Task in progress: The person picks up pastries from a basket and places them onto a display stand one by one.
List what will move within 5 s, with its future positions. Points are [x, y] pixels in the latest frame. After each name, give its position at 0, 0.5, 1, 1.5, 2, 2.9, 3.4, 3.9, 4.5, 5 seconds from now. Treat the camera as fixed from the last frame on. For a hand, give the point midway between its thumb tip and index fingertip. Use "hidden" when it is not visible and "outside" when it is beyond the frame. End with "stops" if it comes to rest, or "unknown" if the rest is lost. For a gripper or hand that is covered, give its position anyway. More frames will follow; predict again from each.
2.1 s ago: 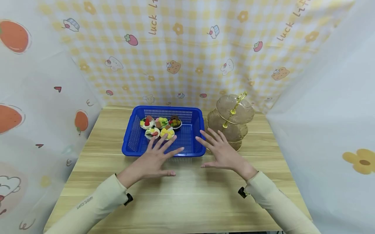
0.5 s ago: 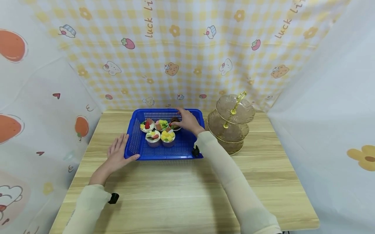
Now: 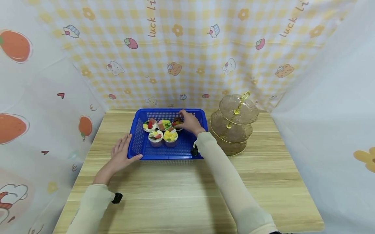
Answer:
chocolate cupcake with mixed fruit: [178, 124] [177, 123] [177, 124] [176, 124] [177, 121] [178, 113] [180, 113] [203, 111] [237, 112] [242, 110]
right hand: [174, 120] [174, 124] [174, 125] [174, 125] [175, 120] [175, 110] [179, 109] [203, 109] [240, 111] [243, 108]

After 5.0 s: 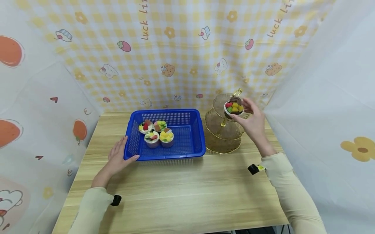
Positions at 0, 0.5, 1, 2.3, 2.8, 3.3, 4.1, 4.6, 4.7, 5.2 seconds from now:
right hand: [236, 106] [233, 109] [233, 108] [241, 106] [207, 130] [177, 127] [158, 113] [159, 120] stops

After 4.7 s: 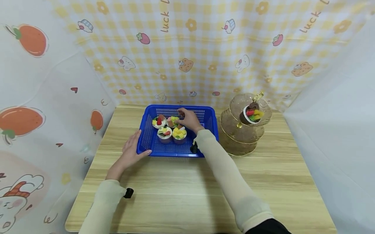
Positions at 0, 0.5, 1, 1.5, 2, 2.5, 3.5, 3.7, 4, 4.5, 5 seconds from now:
cupcake with green, yellow and pink toppings: [173, 122] [174, 121] [174, 121] [174, 122] [174, 122] [176, 122] [182, 108] [183, 111] [187, 116] [209, 129] [270, 119]
right hand: [173, 116] [173, 118] [172, 121] [172, 122] [172, 120] [174, 122] [179, 109] [180, 112] [185, 116] [209, 131] [270, 121]

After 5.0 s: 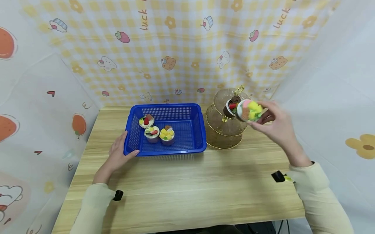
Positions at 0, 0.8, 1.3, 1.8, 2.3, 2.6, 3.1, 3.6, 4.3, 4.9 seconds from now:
cupcake with green, yellow and pink toppings: [250, 111] [250, 97] [249, 98] stops
right hand: [250, 114] [251, 99] [249, 100] [249, 100] [253, 96] [254, 98] [253, 111] [227, 136] [175, 118] [151, 113]

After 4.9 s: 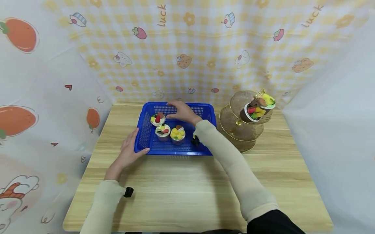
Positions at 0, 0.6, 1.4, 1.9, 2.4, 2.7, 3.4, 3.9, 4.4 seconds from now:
cream cupcake with strawberry and brown biscuit: [158, 119] [157, 119] [157, 120] [158, 121] [158, 121] [158, 120] [163, 113] [175, 113] [205, 127]
right hand: [163, 111] [157, 117] [156, 122] [158, 124] [157, 124] [155, 121] [160, 115] [171, 114] [203, 127]

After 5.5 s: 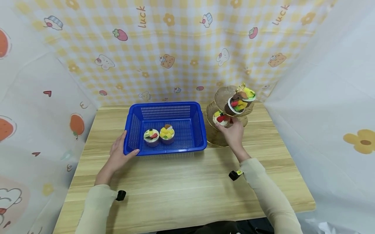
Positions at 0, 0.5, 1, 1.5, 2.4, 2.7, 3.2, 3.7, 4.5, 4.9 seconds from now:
cream cupcake with fruit slices and chocolate stick: [151, 136] [151, 136] [151, 136] [151, 136] [151, 136] [151, 136] [151, 136] [151, 136] [149, 128] [148, 114]
right hand: [219, 121] [217, 122] [220, 124] [204, 134] [155, 122] [148, 129] [148, 135] [147, 137] [147, 128] [146, 113]

